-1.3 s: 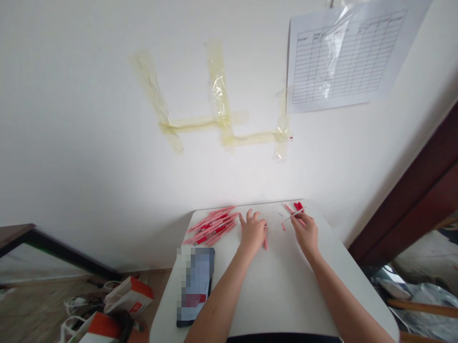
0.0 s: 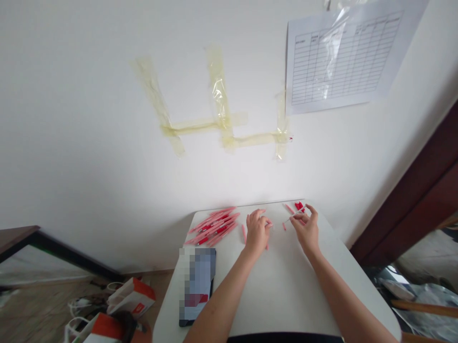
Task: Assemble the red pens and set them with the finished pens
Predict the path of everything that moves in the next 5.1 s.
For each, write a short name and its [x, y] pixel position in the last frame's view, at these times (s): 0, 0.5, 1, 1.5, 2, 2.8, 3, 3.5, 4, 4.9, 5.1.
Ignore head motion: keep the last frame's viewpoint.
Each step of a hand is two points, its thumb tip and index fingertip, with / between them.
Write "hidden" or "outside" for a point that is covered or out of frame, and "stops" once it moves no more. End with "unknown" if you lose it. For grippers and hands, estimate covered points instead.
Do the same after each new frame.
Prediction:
white ink refill: [293, 215] [285, 219] [284, 221] [283, 222] [282, 219] [284, 217] [286, 217] [286, 217] [284, 218] [275, 224] [274, 224]
translucent red front pen barrel: [267, 246] [267, 246] [267, 246] [267, 246] [267, 246] [267, 246] [265, 236] [266, 238] [268, 233] stops
left hand: [268, 225]/[271, 224] [268, 232]/[269, 232] [269, 233]/[270, 233] [269, 232]/[271, 232] [268, 234]/[272, 233] [265, 236]/[264, 237] [264, 236]/[262, 242] [267, 237]/[266, 244] [267, 235]/[265, 236] stops

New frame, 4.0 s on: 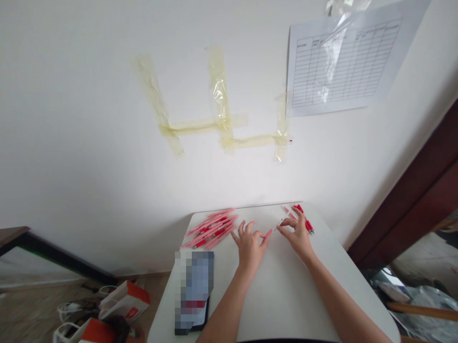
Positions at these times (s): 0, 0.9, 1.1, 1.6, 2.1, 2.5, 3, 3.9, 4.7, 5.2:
white ink refill: [283, 220] [274, 227] [273, 227] [270, 227] [268, 227] [259, 227] stops
translucent red front pen barrel: [267, 236] [268, 233] [267, 234] [265, 234] [264, 234] [258, 235] [259, 235] [257, 237] hidden hidden
left hand: [265, 237]/[264, 239] [264, 236]/[265, 237] [264, 236]/[264, 236] [263, 234]/[263, 235] [261, 234]/[261, 238] [256, 234]/[255, 239] [257, 235]/[255, 239] [238, 229]/[236, 229] [268, 231]/[275, 228] [268, 230]/[271, 230]
right hand: [278, 226]/[290, 209] [277, 225]/[283, 212] [277, 225]/[281, 213] [279, 224]/[277, 217] [279, 229]/[276, 216] [284, 226]/[281, 217] [284, 226]/[281, 218] [283, 228]/[284, 229] stops

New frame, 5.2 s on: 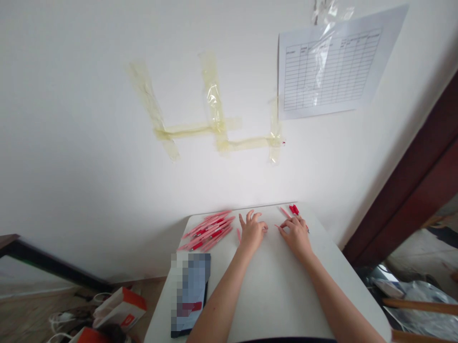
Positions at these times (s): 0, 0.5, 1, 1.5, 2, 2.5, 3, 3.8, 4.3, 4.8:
left hand: [264, 231]/[267, 231] [258, 236]/[260, 236] [260, 237]/[262, 236] [263, 238]/[263, 237] [263, 236]/[264, 236] [263, 237]/[264, 237] [265, 238]/[265, 237] [261, 235]/[263, 234] [258, 234]/[261, 226] [248, 232]/[246, 232]
right hand: [280, 227]/[281, 228] [271, 233]/[271, 233] [269, 237]/[269, 236] [268, 236]/[268, 237] [268, 235]/[267, 236] [268, 235]/[267, 236] [268, 237]/[268, 238] [268, 237]/[268, 238] [269, 238]/[269, 239] [271, 232]/[272, 233]

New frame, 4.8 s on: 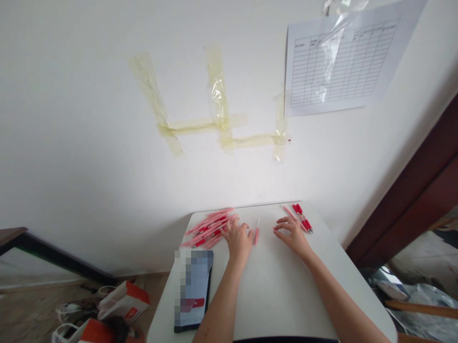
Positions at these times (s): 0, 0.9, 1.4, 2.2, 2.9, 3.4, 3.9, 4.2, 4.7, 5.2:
translucent red rear pen barrel: hidden [244, 226] [257, 223] [262, 226] [269, 232] stops
left hand: [250, 231]/[248, 230] [244, 228]/[243, 232] [254, 222]/[255, 221] [259, 226]/[258, 227] [265, 238]/[266, 233] [263, 233]/[263, 227] [264, 234]/[264, 227] [262, 235]/[263, 229] stops
right hand: [274, 231]/[275, 231] [275, 230]/[275, 231] [270, 237]/[270, 239] [273, 229]/[271, 228] [275, 225]/[275, 226] [276, 225]/[273, 222] [275, 227]/[274, 225] [276, 226]/[275, 223] [275, 230]/[270, 227] [274, 232]/[269, 226]

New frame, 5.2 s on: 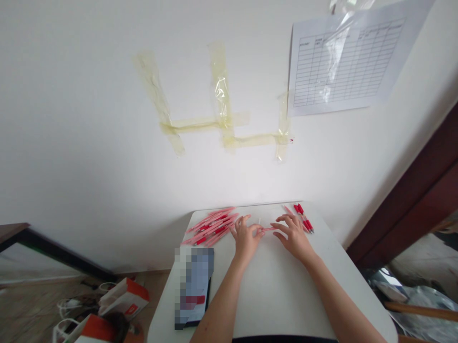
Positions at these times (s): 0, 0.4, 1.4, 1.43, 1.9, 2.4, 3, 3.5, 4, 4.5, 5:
translucent red front pen barrel: [258, 235] [258, 235] [255, 232] [255, 232] [257, 232] [261, 234] [258, 255] stops
translucent red rear pen barrel: [267, 230] [271, 230] [280, 223] [280, 223] [279, 222] [281, 219] [303, 209] [317, 208] [317, 209] [287, 218] [278, 226]
small red pen plunger: hidden hidden hidden hidden hidden hidden [320, 277] [326, 273] [306, 254] [271, 237] [266, 233]
left hand: [262, 234]/[262, 230] [262, 235]/[258, 227] [257, 231]/[256, 232] [257, 231]/[256, 232] [257, 231]/[256, 232] [263, 236]/[263, 232] [319, 281]/[311, 258] [330, 275]/[330, 273] [307, 255]/[307, 255] [272, 237]/[272, 237] [267, 232]/[263, 230]
right hand: [275, 232]/[270, 225] [275, 230]/[271, 228] [280, 224]/[280, 223] [280, 224]/[280, 223] [279, 223]/[278, 223] [282, 220]/[280, 220] [305, 209]/[302, 207] [319, 208]/[317, 207] [318, 209]/[316, 208] [287, 219]/[286, 218] [277, 226]/[278, 221]

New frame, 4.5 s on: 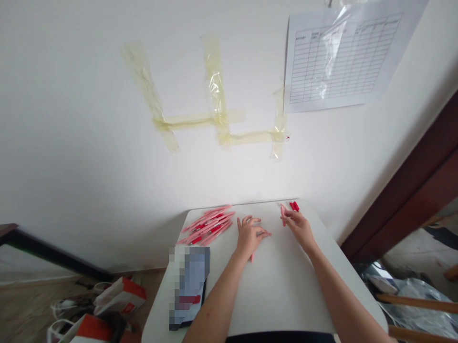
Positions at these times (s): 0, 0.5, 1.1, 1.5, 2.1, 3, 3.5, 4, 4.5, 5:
translucent red rear pen barrel: [283, 215] [274, 224] [268, 227] [265, 229] [270, 226] [269, 229] [270, 226] stops
small red pen plunger: [267, 234] [262, 230] [258, 233] [255, 233] [254, 233] [255, 231] [257, 232] [259, 232] stops
left hand: [268, 235]/[268, 234] [263, 230]/[259, 228] [259, 230]/[258, 231] [257, 236]/[256, 235] [254, 233]/[256, 234] [255, 231]/[258, 230] [256, 231]/[259, 231] [258, 232]/[262, 232] [261, 231]/[260, 229] [262, 232]/[264, 232]
right hand: [283, 217]/[282, 216] [273, 223]/[274, 219] [270, 231]/[268, 229] [268, 230]/[264, 228] [270, 229]/[269, 226] [269, 230]/[268, 228] [270, 231]/[269, 226] [269, 230]/[268, 227] stops

